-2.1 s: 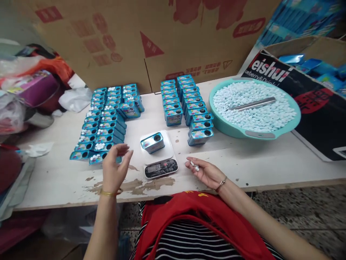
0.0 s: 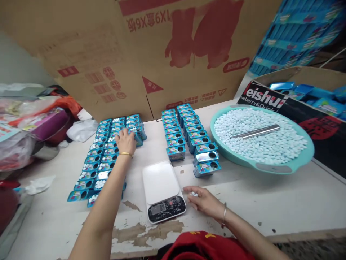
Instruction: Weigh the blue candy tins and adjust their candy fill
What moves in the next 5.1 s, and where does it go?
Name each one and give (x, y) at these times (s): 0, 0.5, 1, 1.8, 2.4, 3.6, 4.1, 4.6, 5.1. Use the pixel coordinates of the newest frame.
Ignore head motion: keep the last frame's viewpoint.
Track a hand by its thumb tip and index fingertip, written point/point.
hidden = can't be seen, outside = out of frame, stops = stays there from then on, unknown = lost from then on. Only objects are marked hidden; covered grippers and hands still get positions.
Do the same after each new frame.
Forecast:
blue candy tin: (130, 140) (149, 165) (148, 184) (143, 190) (149, 186) (146, 184) (146, 184) (145, 182) (153, 182)
handful of pale blue candies: (194, 194) (183, 188) (192, 196) (162, 178) (169, 196) (190, 204) (171, 191) (173, 191) (175, 193)
left hand: (134, 140)/(134, 136) (148, 167)/(145, 167) (142, 192)/(140, 185) (130, 207)/(128, 205) (150, 195)/(157, 189) (126, 197)/(121, 184) (119, 200)/(117, 192) (150, 190)/(144, 172) (156, 191)/(158, 183)
right hand: (185, 196)/(181, 191) (178, 193)/(170, 187) (184, 191)/(185, 190) (154, 180)/(155, 183) (168, 184)/(163, 187) (184, 197)/(180, 195) (164, 186)/(165, 183) (163, 183)/(164, 182) (169, 181)/(167, 186)

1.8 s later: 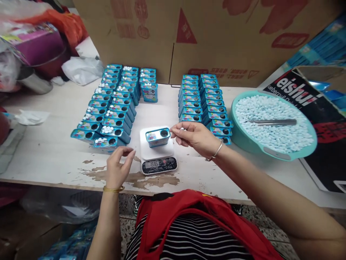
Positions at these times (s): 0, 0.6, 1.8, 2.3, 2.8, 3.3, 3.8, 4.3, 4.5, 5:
blue candy tin: (158, 136) (163, 135) (157, 135) (157, 135) (155, 134) (166, 135) (194, 126) (190, 125) stops
blue candy tin: (149, 92) (149, 92) (149, 92) (149, 92) (149, 92) (149, 92) (149, 92) (147, 83) (149, 86) (162, 133)
handful of pale blue candies: (182, 130) (175, 152) (193, 162) (185, 145) (187, 145) (184, 149) (198, 158) (196, 157) (200, 158) (200, 169)
left hand: (135, 152)/(133, 151) (159, 146)/(168, 143) (136, 141)/(132, 128) (127, 143)/(125, 135) (159, 142)/(156, 125) (167, 143)/(172, 136) (192, 132)/(192, 121) (159, 91)/(157, 86) (154, 90)/(154, 90) (166, 134)/(162, 135)
right hand: (172, 130)/(172, 133) (175, 143)/(172, 143) (188, 155)/(184, 154) (180, 138)/(178, 137) (180, 136)/(177, 137) (179, 138)/(178, 142) (193, 148)/(189, 151) (193, 148)/(187, 153) (196, 149)/(190, 153) (194, 160)/(189, 163)

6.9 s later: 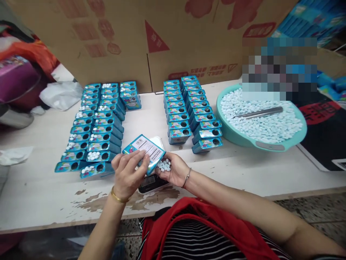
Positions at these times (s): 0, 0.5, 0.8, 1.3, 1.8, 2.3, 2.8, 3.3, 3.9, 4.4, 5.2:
handful of pale blue candies: (164, 165) (166, 162) (178, 165) (189, 174) (179, 163) (170, 166) (167, 164) (178, 170) (182, 172) (181, 173) (184, 168)
left hand: (144, 160)/(151, 158) (145, 161)/(142, 153) (146, 156)/(140, 149) (117, 161)/(113, 148) (112, 163)/(110, 156) (150, 160)/(147, 147) (148, 162)/(146, 152) (147, 161)/(138, 145) (118, 159)/(116, 148) (141, 162)/(133, 143) (153, 160)/(148, 149)
right hand: (159, 155)/(156, 157) (161, 155)/(157, 157) (173, 158)/(169, 159) (183, 168)/(180, 166) (170, 156)/(168, 156) (164, 156)/(160, 160) (162, 156)/(158, 159) (171, 164)/(168, 164) (176, 165)/(173, 165) (174, 165)/(171, 166) (177, 159)/(174, 162)

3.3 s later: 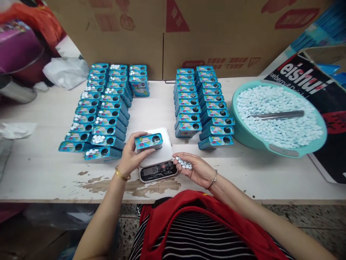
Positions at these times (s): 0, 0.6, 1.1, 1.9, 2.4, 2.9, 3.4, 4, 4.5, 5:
blue candy tin: (149, 142) (149, 142) (149, 142) (158, 142) (154, 141) (154, 141) (153, 141) (175, 143) (189, 138) (189, 138)
blue candy tin: (139, 85) (139, 85) (139, 85) (139, 85) (139, 85) (139, 85) (139, 85) (139, 85) (139, 85) (147, 105)
handful of pale blue candies: (184, 163) (188, 166) (186, 167) (190, 162) (194, 169) (197, 174) (183, 150) (196, 167) (202, 170) (207, 172)
left hand: (153, 151)/(145, 134) (125, 145)/(123, 133) (147, 151)/(140, 130) (159, 150)/(156, 139) (137, 142)/(133, 127) (135, 143)/(135, 133) (146, 146)/(144, 135) (178, 149)/(178, 135) (155, 94)/(151, 83) (152, 106)/(147, 105)
right hand: (177, 156)/(174, 156) (182, 158)/(178, 158) (180, 158)/(177, 159) (183, 153)/(180, 155) (188, 159)/(185, 163) (191, 163)/(186, 166) (175, 140)/(168, 141) (188, 156)/(182, 160) (194, 158)/(188, 164) (200, 161)/(193, 166)

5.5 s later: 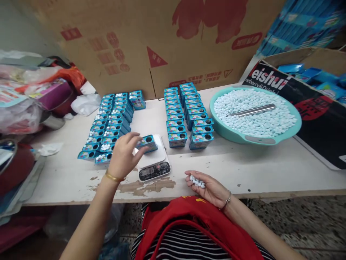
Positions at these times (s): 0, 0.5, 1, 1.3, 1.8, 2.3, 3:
blue candy tin: (146, 144) (146, 145) (146, 145) (148, 145) (145, 148) (154, 146) (154, 146)
handful of pale blue candies: (197, 181) (180, 178) (166, 164) (162, 158) (159, 157) (177, 164) (166, 204)
left hand: (145, 148)/(143, 143) (125, 170)/(125, 169) (141, 154)/(134, 142) (145, 150)/(144, 141) (140, 153)/(147, 149) (142, 159)/(134, 145) (119, 198)/(116, 190)
right hand: (190, 174)/(187, 174) (173, 170)/(171, 172) (160, 156)/(157, 159) (159, 149)/(154, 153) (156, 149)/(151, 149) (174, 156)/(171, 159) (156, 198)/(161, 201)

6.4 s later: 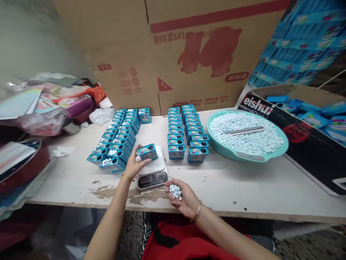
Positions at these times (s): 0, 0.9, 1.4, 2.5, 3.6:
handful of pale blue candies: (176, 191) (170, 167) (179, 179) (176, 173) (183, 181)
left hand: (150, 158)/(142, 146) (151, 157)/(147, 151) (141, 161)/(138, 153) (175, 179)/(177, 179) (180, 183)/(181, 185)
right hand: (170, 178)/(168, 184) (168, 159)/(165, 159) (176, 172)/(173, 170) (173, 166)/(171, 164) (181, 172)/(177, 167)

